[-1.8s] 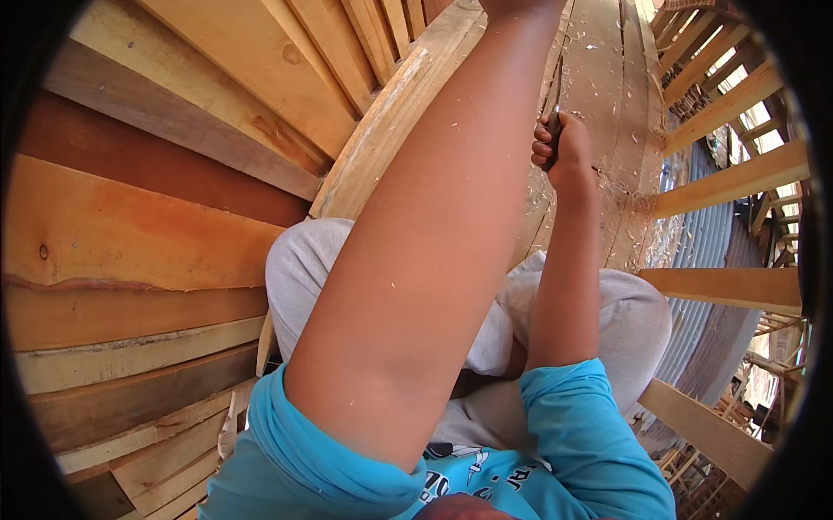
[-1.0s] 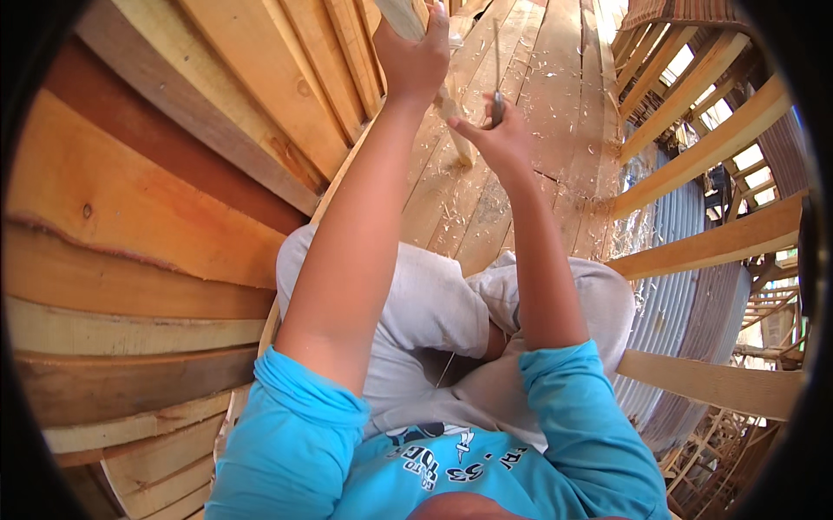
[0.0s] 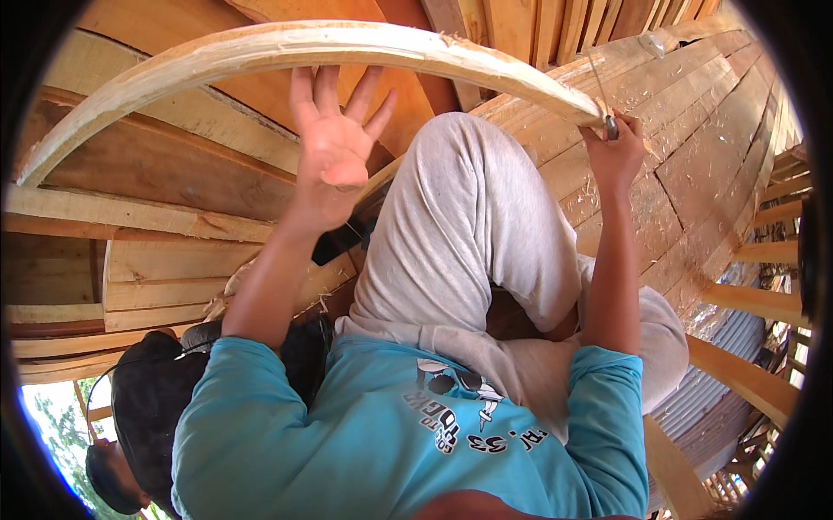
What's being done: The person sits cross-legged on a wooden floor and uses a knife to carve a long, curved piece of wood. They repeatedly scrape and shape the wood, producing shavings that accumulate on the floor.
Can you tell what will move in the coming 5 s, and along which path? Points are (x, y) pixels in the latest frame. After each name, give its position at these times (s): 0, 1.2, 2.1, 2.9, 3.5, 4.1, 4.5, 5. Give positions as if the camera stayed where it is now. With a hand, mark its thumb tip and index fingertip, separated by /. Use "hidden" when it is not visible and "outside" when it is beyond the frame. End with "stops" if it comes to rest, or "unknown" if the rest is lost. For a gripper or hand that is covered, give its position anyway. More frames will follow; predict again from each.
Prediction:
long curved piece of wood: (332, 43) outside (634, 28) outside (685, 23) (695, 50) (694, 75) (690, 102)
carving knife with dark handle: (607, 110) (627, 137) (692, 173) (650, 145) (638, 158) (691, 150) (650, 140) (675, 133)
right hand: (584, 125)/(602, 132) (592, 142)/(621, 140) (697, 180)/(680, 182) (653, 163)/(638, 169) (640, 178)/(634, 175) (652, 154)/(658, 141) (621, 123)/(637, 125) (641, 124)/(651, 123)

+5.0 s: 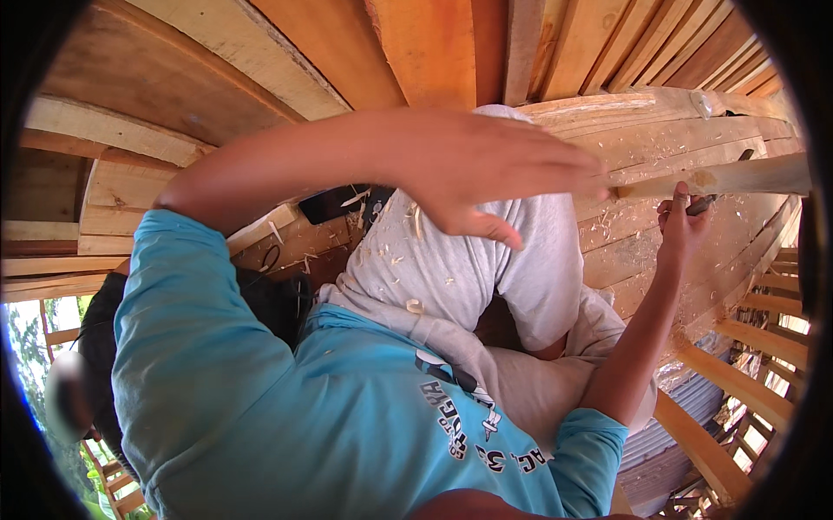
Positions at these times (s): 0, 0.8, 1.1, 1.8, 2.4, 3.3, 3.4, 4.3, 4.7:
long curved piece of wood: (729, 178) (720, 198) (722, 200) (715, 199) (719, 199) (727, 197) (725, 198) (714, 198) (715, 200)
carving knife with dark handle: (705, 200) (710, 216) stops
left hand: (513, 233)/(599, 194) (415, 314)/(458, 287) (432, 244)/(444, 188) (412, 293)/(413, 259) (392, 242)/(409, 208) (392, 280)/(431, 251) (384, 293)/(422, 270) (387, 238)/(412, 202) (383, 221)/(399, 173)
right hand: (677, 180)/(685, 182) (694, 189)/(693, 210) (695, 188)/(693, 210) (693, 190)/(690, 201) stops

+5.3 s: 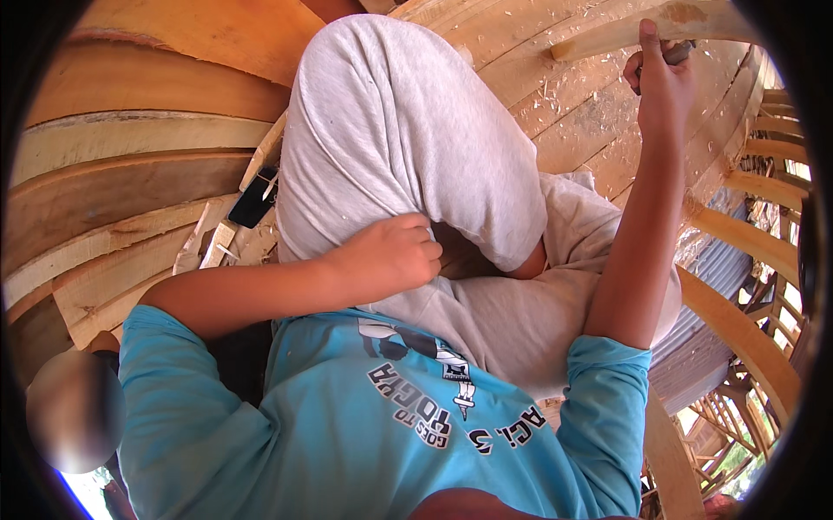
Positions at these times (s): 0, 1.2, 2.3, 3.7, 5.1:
long curved piece of wood: (677, 21) (673, 2) (693, 16) hidden hidden
carving knife with dark handle: (679, 52) (674, 53) (683, 61) outside outside
left hand: (414, 271)/(426, 267) (272, 209)/(281, 178) (291, 215)/(284, 206) (286, 223)/(287, 208) (274, 236)/(276, 225)
right hand: (640, 23)/(641, 45) (638, 21)/(643, 41) (648, 28)/(653, 54) outside outside

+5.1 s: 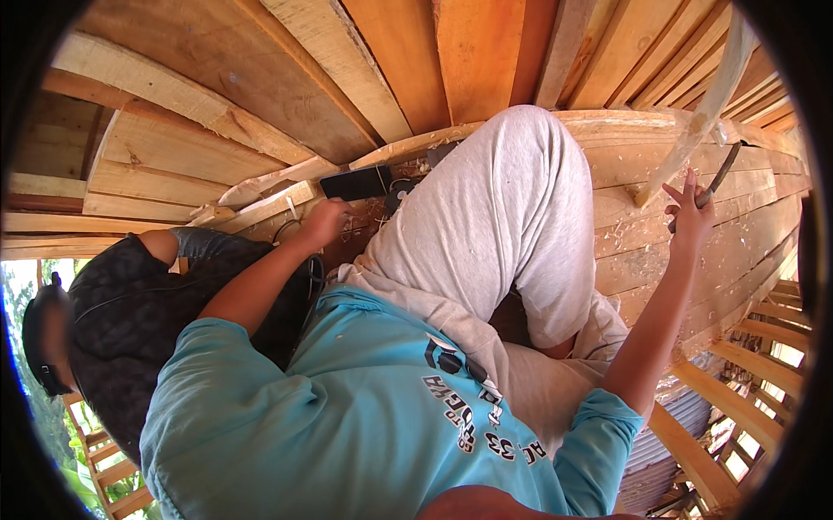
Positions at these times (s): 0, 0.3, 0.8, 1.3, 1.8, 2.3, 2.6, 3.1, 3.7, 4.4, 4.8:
carving knife with dark handle: (716, 179) (712, 199) (714, 192) (716, 196) (727, 225) (722, 223) (723, 222) (722, 220) (713, 202) stops
right hand: (689, 171)/(683, 173) (685, 189)/(679, 191) (691, 179)/(682, 181) (699, 191)/(688, 192) (709, 212)/(700, 210) (698, 211)/(693, 214) (702, 209)/(695, 210) (700, 207)/(696, 225) (693, 190)/(684, 184) stops

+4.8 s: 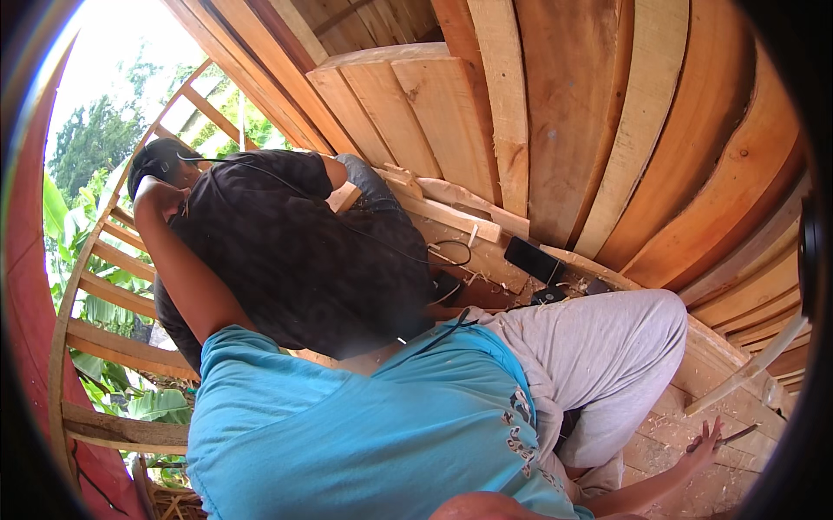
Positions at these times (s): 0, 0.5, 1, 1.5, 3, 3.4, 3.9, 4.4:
long curved piece of wood: (761, 361) (761, 361) (761, 361) (761, 361) (761, 361) (761, 361) (761, 361) (795, 329)
carving knife with dark handle: (730, 438) (727, 440) (726, 442) (716, 448) (718, 449) (717, 452) (718, 458) (688, 481)
left hand: (183, 194)/(175, 200) (161, 184)/(156, 186) (530, 259)/(531, 251) (503, 289)/(489, 281) (175, 172)/(156, 176) (270, 146)/(268, 148) (712, 371)/(717, 331) (789, 343)/(789, 331)
right hand: (721, 424)/(722, 419) (718, 426)/(718, 420) (719, 427)/(716, 422) (708, 432)/(700, 440) (711, 433)/(707, 432) (709, 439)/(705, 437) (714, 458)/(712, 454) (675, 484)/(674, 483)

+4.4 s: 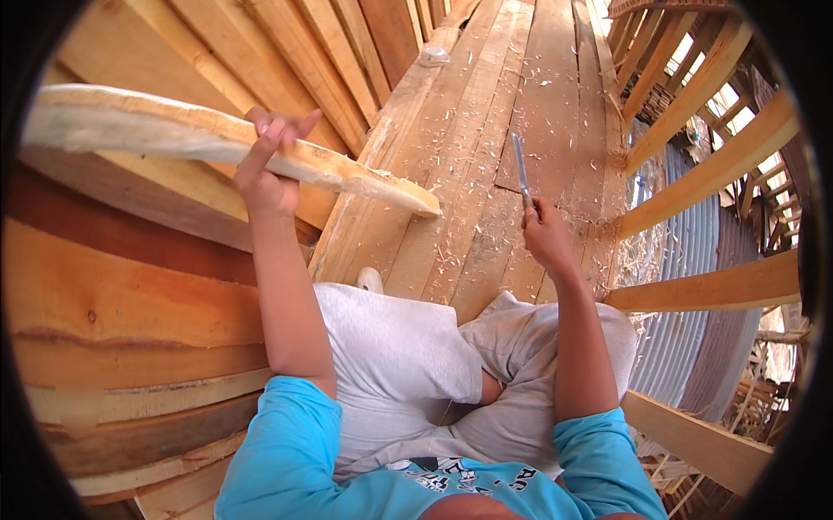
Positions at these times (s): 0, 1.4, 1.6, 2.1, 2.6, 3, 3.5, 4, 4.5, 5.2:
long curved piece of wood: (234, 139) (354, 184) (329, 198) (247, 158) (349, 170) (368, 168) (231, 142) (258, 119) (293, 16) (266, 89)
carving knife with dark handle: (523, 182) (422, 191) (388, 195) (425, 188) (427, 194) (435, 192) (434, 192) (462, 188) stops
left hand: (274, 125)/(266, 126) (368, 223)/(343, 199) (351, 231)/(327, 208) (375, 187)/(345, 162) (363, 194)/(341, 184) (372, 199)/(350, 192) (312, 130)/(273, 98) (329, 131)/(327, 115) (374, 106)/(361, 85) (328, 110)/(272, 85)
right hand: (525, 206)/(527, 202) (449, 195)/(444, 225) (442, 198)/(441, 231) (455, 194)/(452, 220) (454, 192)/(447, 223) (457, 191)/(453, 222) (455, 194)/(455, 223) (474, 192)/(473, 219) (485, 190)/(478, 216) (474, 193)/(470, 216)

